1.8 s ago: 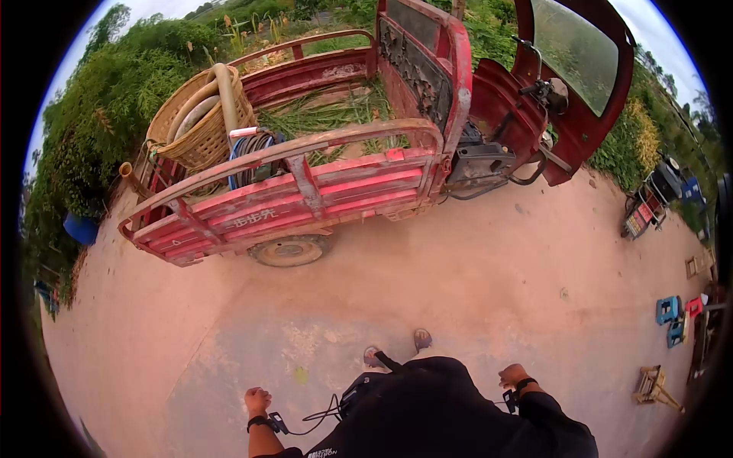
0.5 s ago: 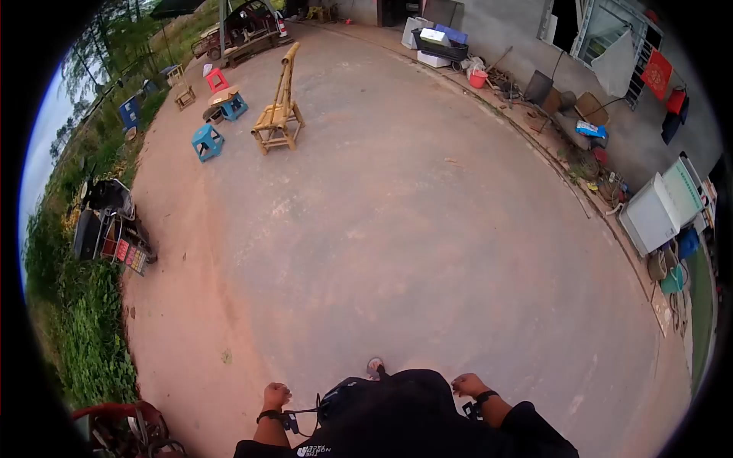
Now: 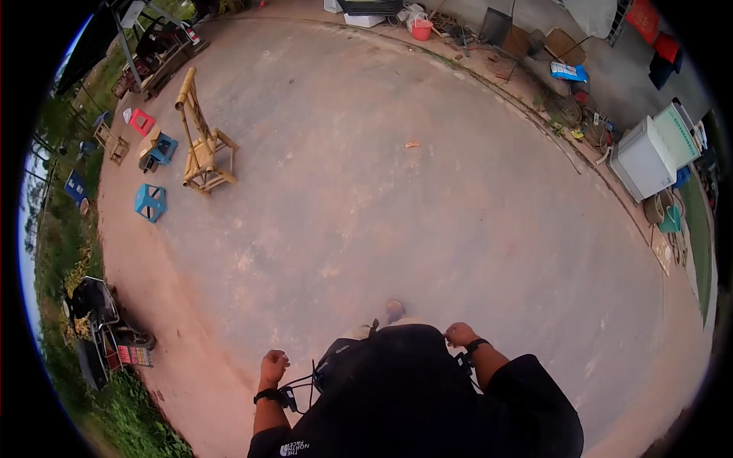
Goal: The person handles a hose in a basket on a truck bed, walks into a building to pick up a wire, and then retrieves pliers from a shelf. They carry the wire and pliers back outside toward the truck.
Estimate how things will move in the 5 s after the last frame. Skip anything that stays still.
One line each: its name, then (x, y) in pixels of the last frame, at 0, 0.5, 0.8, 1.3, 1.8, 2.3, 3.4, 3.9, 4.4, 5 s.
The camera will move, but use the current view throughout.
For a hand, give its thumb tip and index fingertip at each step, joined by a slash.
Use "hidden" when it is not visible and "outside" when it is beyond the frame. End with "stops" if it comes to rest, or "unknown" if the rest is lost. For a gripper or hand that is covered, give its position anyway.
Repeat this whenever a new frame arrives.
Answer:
left hand: (285, 354)/(284, 352) (272, 243)/(273, 244) (264, 122)/(263, 125) (267, 106)/(267, 110) (288, 27)/(287, 30) outside/(312, 2) outside outside outside outside
right hand: (447, 336)/(448, 335) (421, 181)/(422, 184) (397, 139)/(397, 143) (374, 30)/(376, 33) (363, 24)/(364, 26) outside outside outside outside outside

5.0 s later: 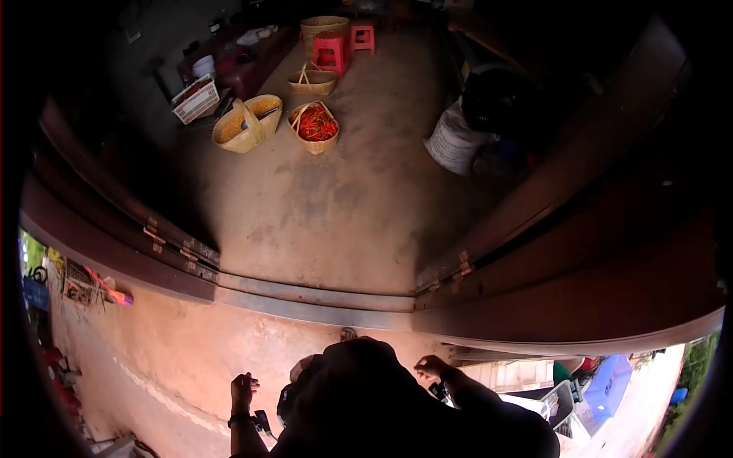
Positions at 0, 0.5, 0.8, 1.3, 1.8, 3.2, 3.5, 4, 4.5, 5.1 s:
blue-handled screwdriver: hidden hidden hidden hidden hidden hidden hidden (428, 48) (312, 74) (183, 136)
left hand: (247, 371)/(253, 379) (249, 245)/(248, 250) (303, 135)/(301, 137) (358, 111)/(356, 114) (397, 78)/(394, 81) (446, 104)/(441, 107) (440, 106)/(435, 109) (408, 70)/(405, 70) (321, 71)/(316, 81) (189, 132)/(192, 135)
right hand: (414, 364)/(418, 368) (416, 241)/(415, 246) (419, 234)/(417, 240) (481, 150)/(481, 152) (502, 103)/(507, 103) (511, 88)/(513, 84) (506, 98)/(505, 95) (442, 58)/(429, 50) (339, 71)/(311, 71) (272, 111)/(271, 111)

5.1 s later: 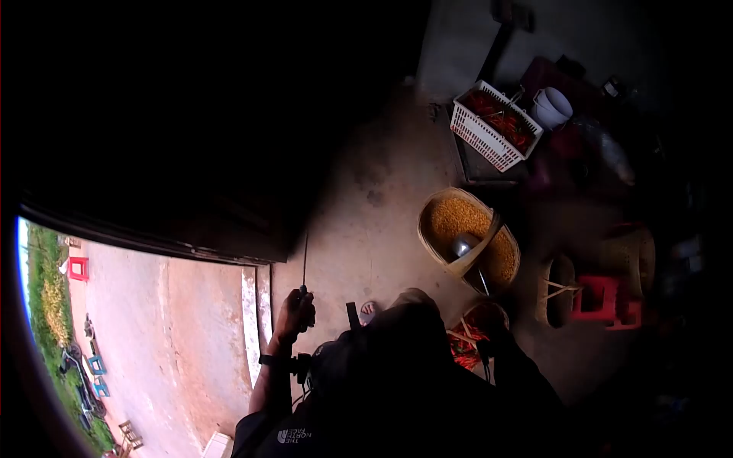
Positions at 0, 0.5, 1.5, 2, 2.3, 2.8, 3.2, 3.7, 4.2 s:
blue-handled screwdriver: (304, 277) (289, 197) (335, 20) outside outside outside outside outside outside
left hand: (309, 292)/(309, 299) (281, 204)/(283, 209) (330, 23)/(329, 25) outside outside outside outside outside outside
right hand: (469, 315)/(471, 310) (434, 143)/(432, 145) outside/(403, 0) (417, 4)/(418, 5) outside outside outside outside outside

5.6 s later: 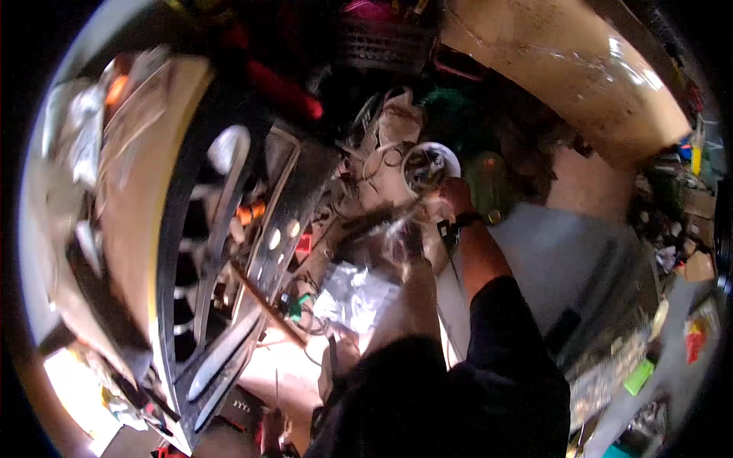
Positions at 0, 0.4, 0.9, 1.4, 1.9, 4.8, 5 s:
blue-handled screwdriver: (277, 396) (288, 408) (302, 422) (316, 434) outside outside outside
yellow-handled pliers: hidden hidden (423, 168) (389, 171) outside outside outside
left hand: (313, 392)/(316, 399) (321, 392)/(324, 400) (325, 399)/(329, 408) (333, 434)/(338, 438) outside outside outside
right hand: (436, 185)/(440, 182) (411, 165)/(419, 157) (420, 168)/(423, 164) (409, 211)/(400, 206) outside outside outside

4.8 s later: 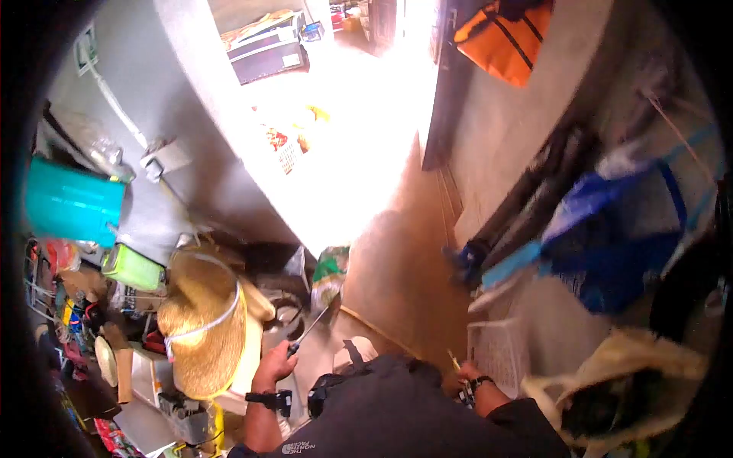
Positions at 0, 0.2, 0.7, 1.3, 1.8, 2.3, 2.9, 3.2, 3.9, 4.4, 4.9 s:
blue-handled screwdriver: (305, 334) (311, 267) (330, 130) (338, 77) (342, 56) (370, 45) (425, 29) (431, 35) (460, 27) (474, 23) (477, 24)
yellow-handled pliers: (456, 364) (446, 255) (419, 140) (397, 71) (416, 79) (434, 61) (467, 54) (488, 41) (500, 43) (506, 45) (513, 32)
left hand: (297, 353)/(290, 345) (306, 278)/(300, 274) (324, 136)/(319, 137) (316, 108)/(313, 111) (341, 57)/(340, 58) (369, 46)/(369, 47) (423, 29)/(421, 29) (429, 33)/(428, 34) (459, 26)/(458, 27) (474, 23)/(473, 23) (478, 24)/(477, 24)
right hand: (452, 372)/(459, 372) (438, 264)/(442, 265) (442, 234)/(447, 240) (395, 71)/(399, 74) (412, 79)/(414, 82) (430, 60)/(430, 62) (463, 52)/(464, 55) (484, 40)/(485, 42) (498, 42)/(499, 43) (505, 44)/(507, 47) (511, 32)/(512, 33)

